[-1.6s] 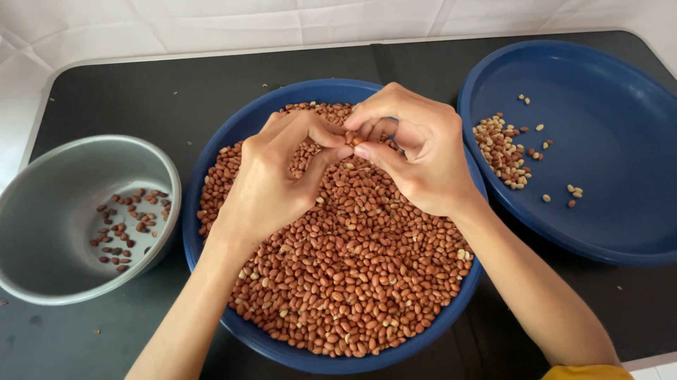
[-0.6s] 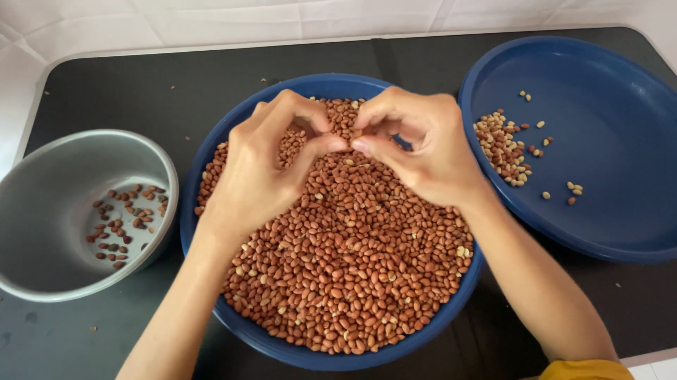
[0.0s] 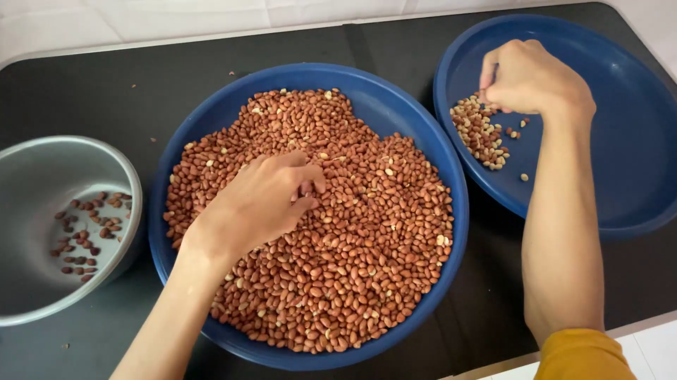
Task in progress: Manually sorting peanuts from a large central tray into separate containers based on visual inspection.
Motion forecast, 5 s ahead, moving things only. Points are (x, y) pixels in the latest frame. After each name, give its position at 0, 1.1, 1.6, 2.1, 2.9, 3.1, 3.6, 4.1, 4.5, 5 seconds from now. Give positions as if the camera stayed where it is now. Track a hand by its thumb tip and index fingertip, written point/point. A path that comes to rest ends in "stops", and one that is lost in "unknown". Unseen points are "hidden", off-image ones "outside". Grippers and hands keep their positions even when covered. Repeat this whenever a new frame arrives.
small bunch of pale peanuts: hidden (309, 148) (313, 144) (325, 155) (318, 157) (322, 156) (325, 154) (325, 153) (324, 152) (324, 145)
left hand: (313, 197)/(323, 190) (288, 145)/(277, 147) (294, 175)/(286, 189) (284, 197)/(297, 196) (246, 170)/(263, 173) (208, 187)/(222, 205) (205, 210)/(191, 225) (206, 212)/(201, 217) (215, 214)/(196, 234) (211, 210)/(221, 217)
right hand: (496, 94)/(486, 105) (310, 140)/(316, 143) (315, 142)/(320, 150) (334, 154)/(320, 156) (316, 153)/(308, 154) (326, 157)/(314, 157) (327, 151)/(314, 152) (327, 152)/(316, 153) (327, 150)/(318, 151) (329, 146)/(316, 143)

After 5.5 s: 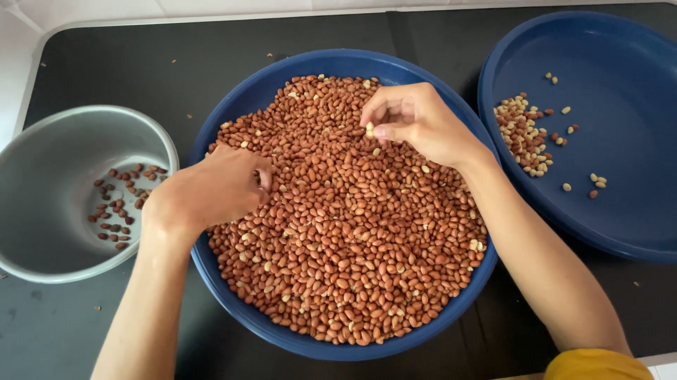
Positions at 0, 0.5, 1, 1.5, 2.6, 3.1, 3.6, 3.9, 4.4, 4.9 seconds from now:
small bunch of pale peanuts: (369, 129) (403, 136) (405, 129) (406, 121) hidden (442, 137) hidden hidden hidden hidden
left hand: (262, 195)/(271, 197) (237, 171)/(240, 189) (261, 170)/(254, 184) (236, 189)/(251, 205) (219, 176)/(250, 189) (240, 169)/(261, 179) (251, 179)/(254, 185) (275, 159)/(290, 175) (367, 203)/(386, 192) (354, 195)/(373, 192)
right hand: (371, 132)/(361, 126) (398, 128)/(391, 144) (379, 152)/(372, 162) (399, 114)/(415, 132) (425, 161)/(434, 167) (423, 174)/(433, 180) (422, 170)/(440, 179) (397, 159)/(419, 163) (406, 155)/(404, 164) (398, 152)/(391, 163)

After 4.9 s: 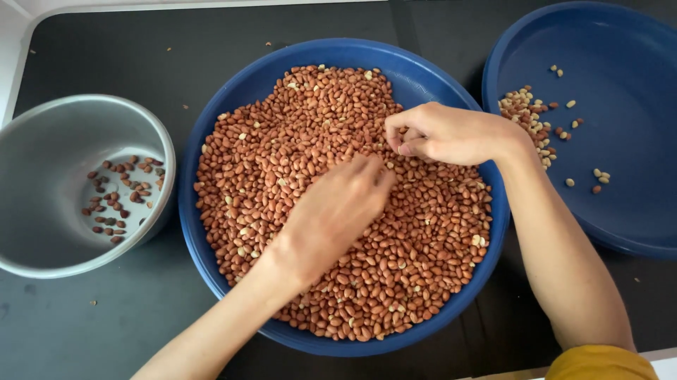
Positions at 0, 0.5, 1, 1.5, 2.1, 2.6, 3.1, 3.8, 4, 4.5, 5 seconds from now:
small bunch of pale peanuts: hidden hidden hidden hidden hidden hidden (405, 144) (377, 137) (378, 135) (443, 111) hidden
left hand: (357, 189)/(377, 186) (329, 172)/(338, 169) (331, 160)/(341, 166) (322, 162)/(335, 162) (322, 173)/(347, 158) (318, 173)/(341, 177) (330, 180)/(339, 173) (337, 172)/(342, 172) (339, 172)/(342, 169) (326, 164)/(337, 177) (324, 162)/(328, 176)
right hand: (402, 146)/(396, 156) (405, 151)/(403, 165) (380, 150)/(373, 161) (377, 150)/(382, 162) (510, 83)/(537, 96) (448, 113)/(441, 124) (398, 165)/(387, 169) (394, 148)/(357, 114) (380, 152)/(358, 134) (440, 121)/(433, 124) (547, 78)/(526, 86)

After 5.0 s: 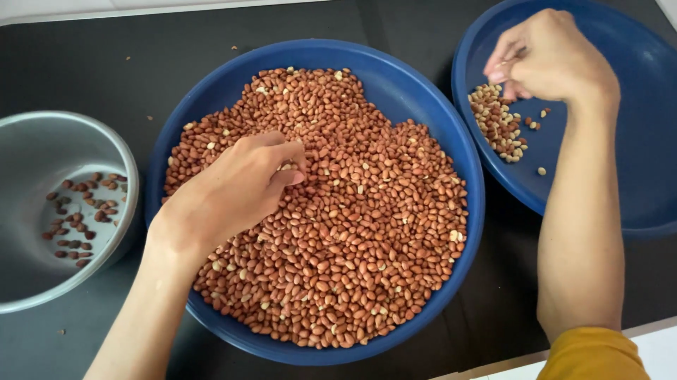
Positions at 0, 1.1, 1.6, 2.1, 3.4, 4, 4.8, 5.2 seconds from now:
small bunch of mixed peanuts: hidden (279, 172) (273, 163) (273, 159) hidden hidden hidden hidden
left hand: (291, 171)/(297, 184) (279, 179)/(296, 189) (286, 171)/(286, 182) (297, 165)/(288, 178) (311, 175)/(323, 170) (280, 150)/(297, 147) (284, 168)/(294, 172) (286, 176)/(290, 185)
right hand: (509, 72)/(490, 81) (340, 163)/(343, 176) (356, 158)/(345, 172) (354, 154)/(362, 170) (368, 167)/(367, 173) (367, 156)/(363, 160) (338, 176)/(331, 189) (364, 188)/(366, 201)

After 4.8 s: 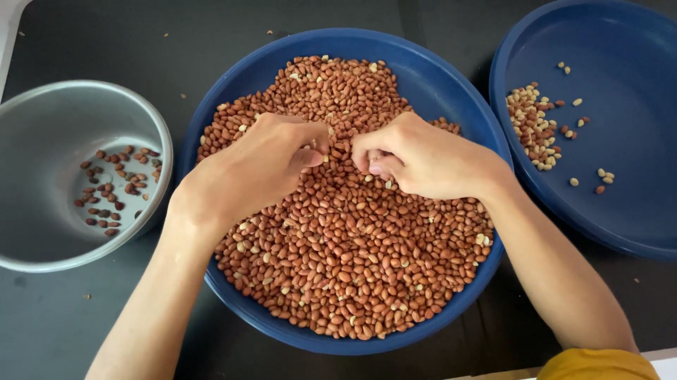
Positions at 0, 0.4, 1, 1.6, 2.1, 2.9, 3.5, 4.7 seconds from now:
small bunch of mixed peanuts: hidden hidden (302, 159) (302, 168) (301, 176) (314, 158) (326, 142) (303, 144)
few pale peanuts: hidden hidden hidden (380, 170) (377, 174) (377, 152) (376, 130) (469, 80)
left hand: (321, 153)/(330, 159) (323, 162)/(325, 171) (312, 167)/(323, 172) (306, 170)/(308, 178) (314, 174)/(307, 182) (327, 156)/(327, 165) (348, 146)/(347, 150) (335, 140)/(339, 147)
right hand: (373, 166)/(365, 179) (398, 181)/(398, 193) (392, 171)/(393, 189) (380, 180)/(380, 190) (378, 180)/(378, 188) (541, 84)/(526, 84) (364, 144)/(364, 151) (474, 91)/(455, 96)

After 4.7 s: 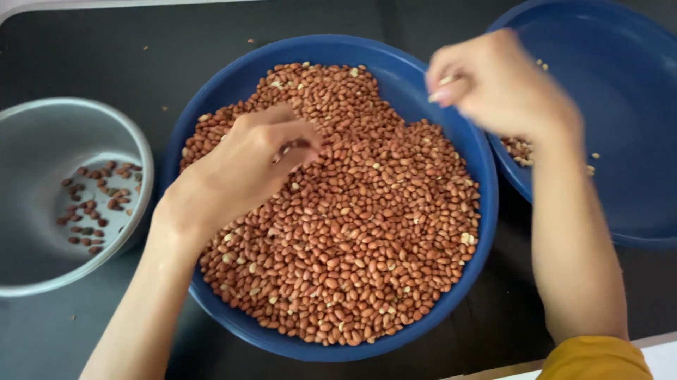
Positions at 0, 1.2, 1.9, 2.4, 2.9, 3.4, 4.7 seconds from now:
small bunch of mixed peanuts: (281, 154) (341, 135) hidden hidden hidden hidden hidden
few pale peanuts: (444, 82) (356, 127) (453, 59) (531, 48) hidden hidden hidden
left hand: (313, 148)/(318, 154) (335, 143)/(329, 121) (326, 136)/(331, 122) (318, 146)/(343, 134) (337, 138)/(345, 117) (347, 134)/(351, 129) (344, 149)/(353, 127)
right hand: (451, 93)/(432, 98) (352, 128)/(341, 137) (436, 72)/(439, 74) (549, 57)/(523, 71) (342, 115)/(340, 113) (340, 112)/(347, 117) (347, 117)/(333, 112)

